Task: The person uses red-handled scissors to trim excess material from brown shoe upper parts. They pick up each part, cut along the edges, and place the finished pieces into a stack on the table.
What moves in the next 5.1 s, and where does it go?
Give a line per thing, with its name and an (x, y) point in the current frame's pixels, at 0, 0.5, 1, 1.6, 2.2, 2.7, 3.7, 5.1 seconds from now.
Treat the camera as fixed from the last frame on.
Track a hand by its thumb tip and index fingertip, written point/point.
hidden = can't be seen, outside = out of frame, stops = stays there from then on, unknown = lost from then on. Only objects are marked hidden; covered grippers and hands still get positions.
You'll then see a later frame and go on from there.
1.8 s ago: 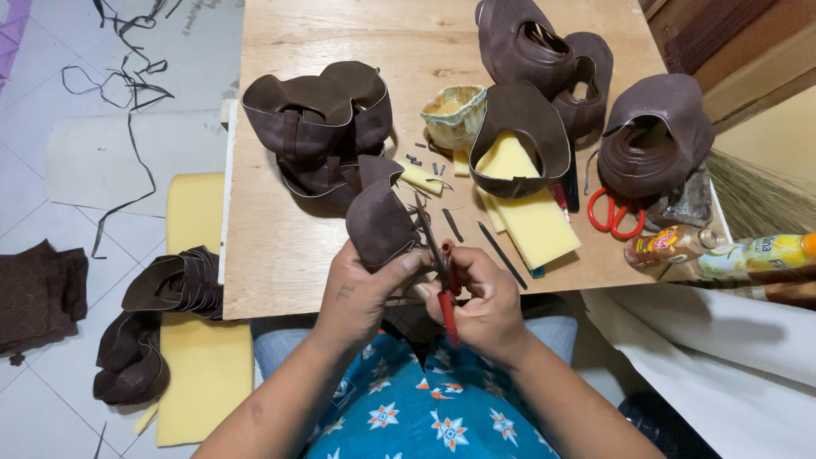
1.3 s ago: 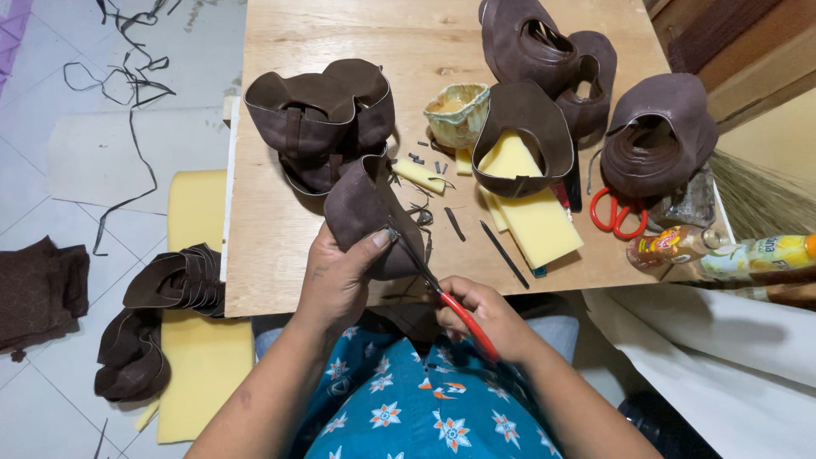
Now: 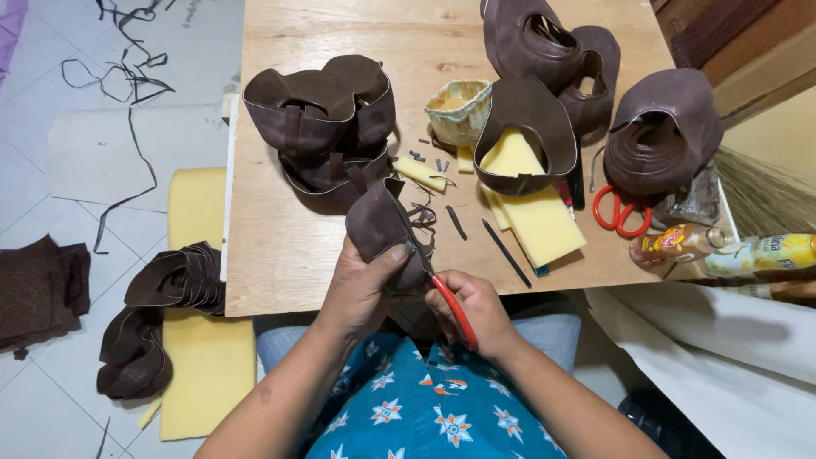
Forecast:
red-handled scissors with long dark blades: (430, 273) (444, 263) (438, 274) (568, 205) (532, 152) (450, 226) (468, 244) (433, 286)
brown leather shoe upper: (384, 232) (378, 227) (380, 230) (457, 153) (523, 112) stops
brown leather shoe upper: (300, 110) (300, 110) (300, 110) (300, 110) (291, 106) (404, 132) (367, 215) (352, 208)
left hand: (402, 248)/(392, 207) (396, 245)/(388, 207) (402, 246)/(392, 215) (447, 281)/(426, 218) (325, 125)/(308, 53) (394, 231)/(408, 215) (394, 245)/(399, 218) (380, 243)/(384, 214)
right hand: (428, 294)/(423, 296) (438, 296)/(434, 283) (438, 308)/(434, 294) (499, 243)/(531, 209) (516, 172)/(541, 143) (440, 250)/(454, 211) (459, 278)/(453, 246) (445, 307)/(428, 312)

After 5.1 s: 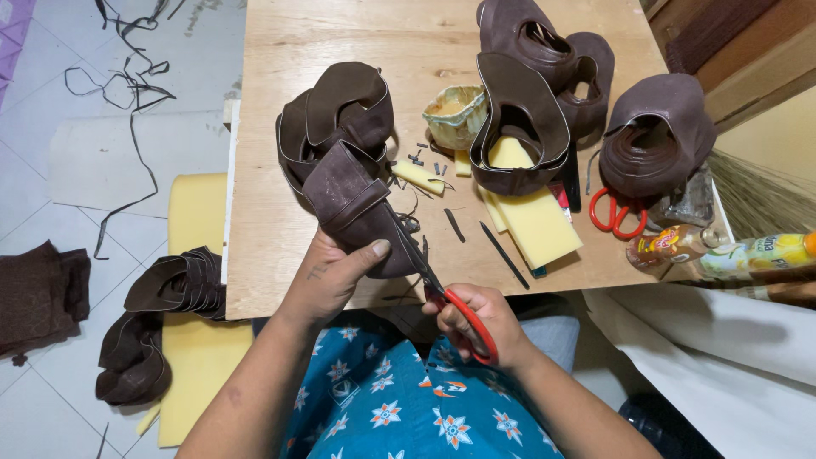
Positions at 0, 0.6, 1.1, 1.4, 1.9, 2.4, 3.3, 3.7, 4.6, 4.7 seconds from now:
red-handled scissors with long dark blades: (436, 287) (439, 289) (432, 280) (491, 228) (442, 253) (435, 291) (418, 263) stops
brown leather shoe upper: (357, 210) (369, 225) (360, 211) (381, 221) (373, 214) (337, 201) (364, 216) (365, 218) (380, 221) (380, 227)
left hand: (384, 245)/(388, 216) (359, 239)/(368, 188) (360, 220)/(352, 175) (389, 242)/(379, 198) (401, 253)/(389, 221) (350, 219)/(344, 191) (376, 223)/(365, 191) (376, 220)/(360, 184) (399, 239)/(380, 194) (400, 243)/(383, 197)
right hand: (447, 307)/(431, 313) (450, 307)/(432, 316) (440, 305)/(428, 307) (455, 273)/(461, 241) (417, 282)/(426, 250) (447, 327)/(441, 308) (423, 282)/(424, 297) (421, 281)/(423, 298) (424, 281)/(426, 296) (424, 288)/(426, 302)

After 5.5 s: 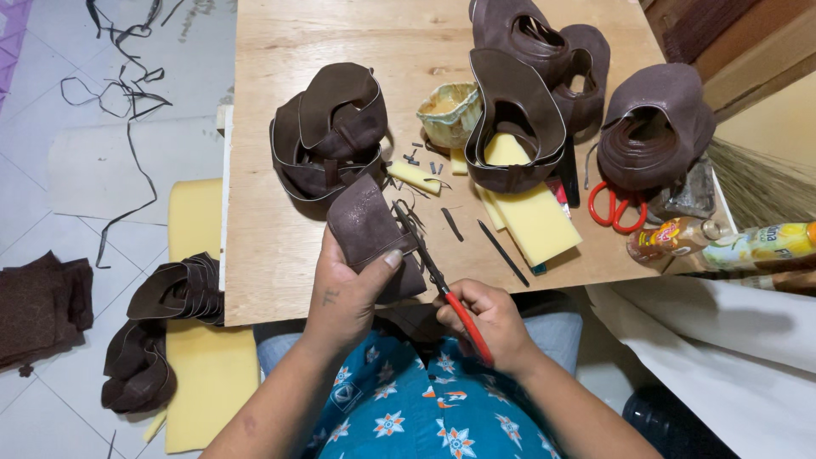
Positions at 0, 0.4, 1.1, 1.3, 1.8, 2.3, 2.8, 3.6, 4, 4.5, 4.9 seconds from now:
red-handled scissors with long dark blades: (439, 280) (486, 229) (532, 139) (484, 196) (452, 219) (462, 237) (431, 285) stops
brown leather shoe upper: (374, 237) (421, 220) (516, 103) stops
brown leather shoe upper: (343, 110) (343, 110) (342, 104) (335, 103) (395, 181) (368, 211) (347, 221) (347, 214) (354, 216) (364, 221) (369, 231)
left hand: (396, 256)/(374, 207) (435, 285)/(436, 225) (346, 130)/(337, 93) (359, 117)/(351, 72) (402, 243)/(405, 214) (393, 262)/(390, 229) (372, 255)/(351, 206) (374, 248)/(352, 198) (378, 253)/(365, 205) (385, 261)/(378, 212) (386, 271)/(373, 210)
right hand: (441, 316)/(440, 310) (457, 293)/(468, 248) (522, 168)/(538, 137) (475, 218)/(484, 186) (453, 248)/(455, 208) (443, 284)/(450, 245) (439, 321)/(430, 313) (439, 318)/(428, 314) (443, 316)/(431, 317) (461, 304)/(426, 326) (447, 305)/(429, 319)

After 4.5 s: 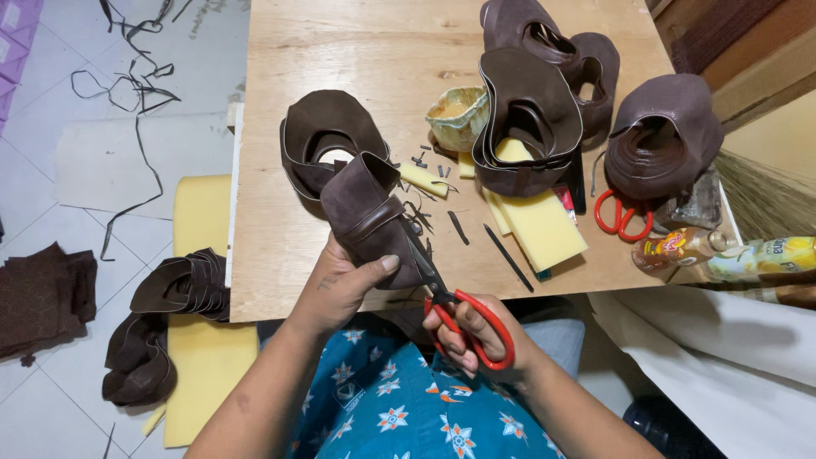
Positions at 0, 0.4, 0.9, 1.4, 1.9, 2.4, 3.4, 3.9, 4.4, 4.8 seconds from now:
red-handled scissors with long dark blades: (440, 292) (437, 290) (436, 291) (439, 291) (440, 285) (442, 284) (550, 114) (492, 204) (474, 233) (474, 243)
brown leather shoe upper: (372, 221) (377, 231) (378, 234) (385, 244) (390, 248) (386, 238) (597, 47) (547, 99) stops
brown leather shoe upper: (331, 134) (331, 134) (331, 134) (331, 134) (331, 134) (331, 134) (331, 134) (329, 139) (432, 186) (390, 232)
left hand: (393, 261)/(387, 212) (394, 271)/(382, 210) (377, 243)/(378, 203) (386, 248)/(384, 208) (395, 256)/(396, 216) (383, 250)/(383, 205) (373, 209)/(352, 171) (343, 157)/(347, 130) (422, 268)/(389, 234) (413, 271)/(410, 232)
right hand: (467, 307)/(432, 328) (453, 307)/(434, 321) (447, 307)/(430, 317) (451, 308)/(431, 320) (442, 302)/(445, 320) (440, 314)/(434, 301) (554, 146)/(570, 113) (488, 234)/(491, 198) (449, 259)/(466, 227) (455, 288)/(462, 250)

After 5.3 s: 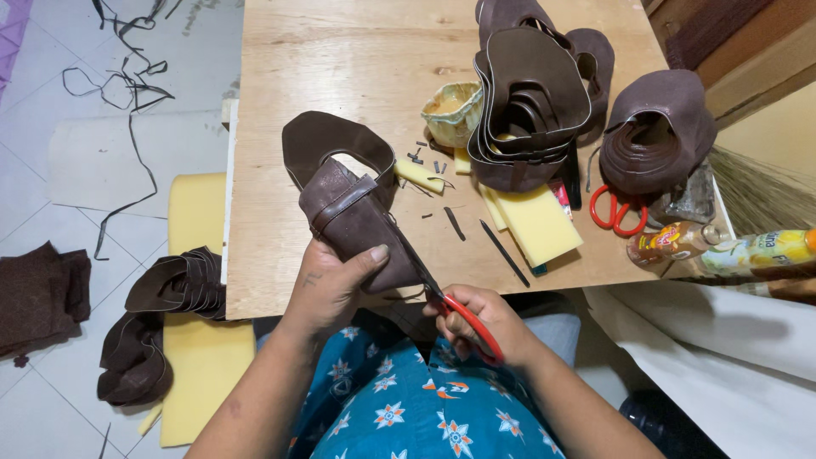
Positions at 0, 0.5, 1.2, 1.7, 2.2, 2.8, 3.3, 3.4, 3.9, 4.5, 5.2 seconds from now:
red-handled scissors with long dark blades: (435, 292) (438, 295) (434, 290) (429, 293) (431, 285) (445, 135) (379, 106) (371, 117) (393, 189) (377, 196) (371, 177)
brown leather shoe upper: (357, 224) (360, 225) (370, 226) (358, 222) (364, 223) (363, 183) (319, 108) (316, 114) (303, 142) (318, 154) (302, 128)
left hand: (383, 252)/(381, 216) (389, 251)/(383, 214) (393, 269)/(387, 218) (369, 240)/(361, 198) (380, 243)/(368, 203) (363, 199)/(378, 170) (366, 134)/(373, 127) (353, 136)/(358, 126) (326, 142)/(315, 120) (348, 162)/(324, 124) (340, 135)/(310, 86)
right hand: (448, 317)/(431, 315) (448, 315)/(434, 322) (447, 311)/(427, 316) (445, 313)/(424, 321) (444, 300)/(428, 316) (418, 197)/(424, 152) (380, 142)/(409, 89) (373, 157)/(390, 107) (398, 212)/(396, 216) (380, 212)/(387, 226) (369, 195)/(380, 221)

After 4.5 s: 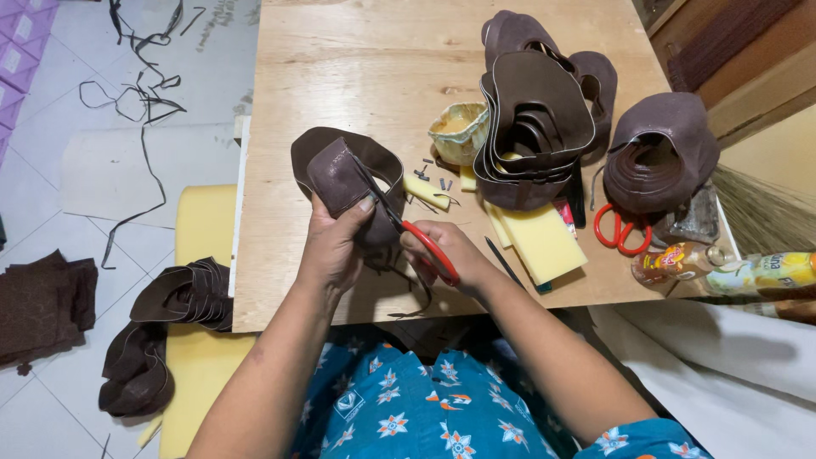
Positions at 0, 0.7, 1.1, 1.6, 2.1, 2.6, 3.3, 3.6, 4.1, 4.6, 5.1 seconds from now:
red-handled scissors with long dark blades: (396, 221) (391, 204) (393, 212) (407, 204) (415, 216) (430, 220) (512, 173) (465, 199) (395, 200) (413, 238) (404, 257)
brown leather shoe upper: (351, 189) (338, 164) (346, 173) (345, 164) (366, 187) (380, 213) (534, 151) stops
brown leather shoe upper: (342, 156) (342, 156) (342, 156) (342, 156) (342, 156) (342, 156) (342, 156) (342, 156) (391, 222) (368, 247) (360, 251)
left hand: (374, 193)/(351, 157) (368, 170)/(341, 124) (374, 175)/(352, 135) (367, 165)/(356, 130) (386, 184)/(373, 152) (392, 220)/(386, 187) (394, 243)/(348, 207) (391, 246)/(347, 212) (389, 239)/(357, 217) (366, 235)/(348, 203) (358, 230)/(338, 204)
right hand: (399, 236)/(404, 249) (390, 221)/(399, 245) (385, 228)/(389, 238) (402, 231)/(400, 222) (411, 241)/(412, 238) (424, 249)/(426, 239) (523, 189)/(528, 165) (470, 222)/(475, 196) (384, 231)/(392, 200) (412, 261)/(411, 250) (411, 278)/(414, 286)

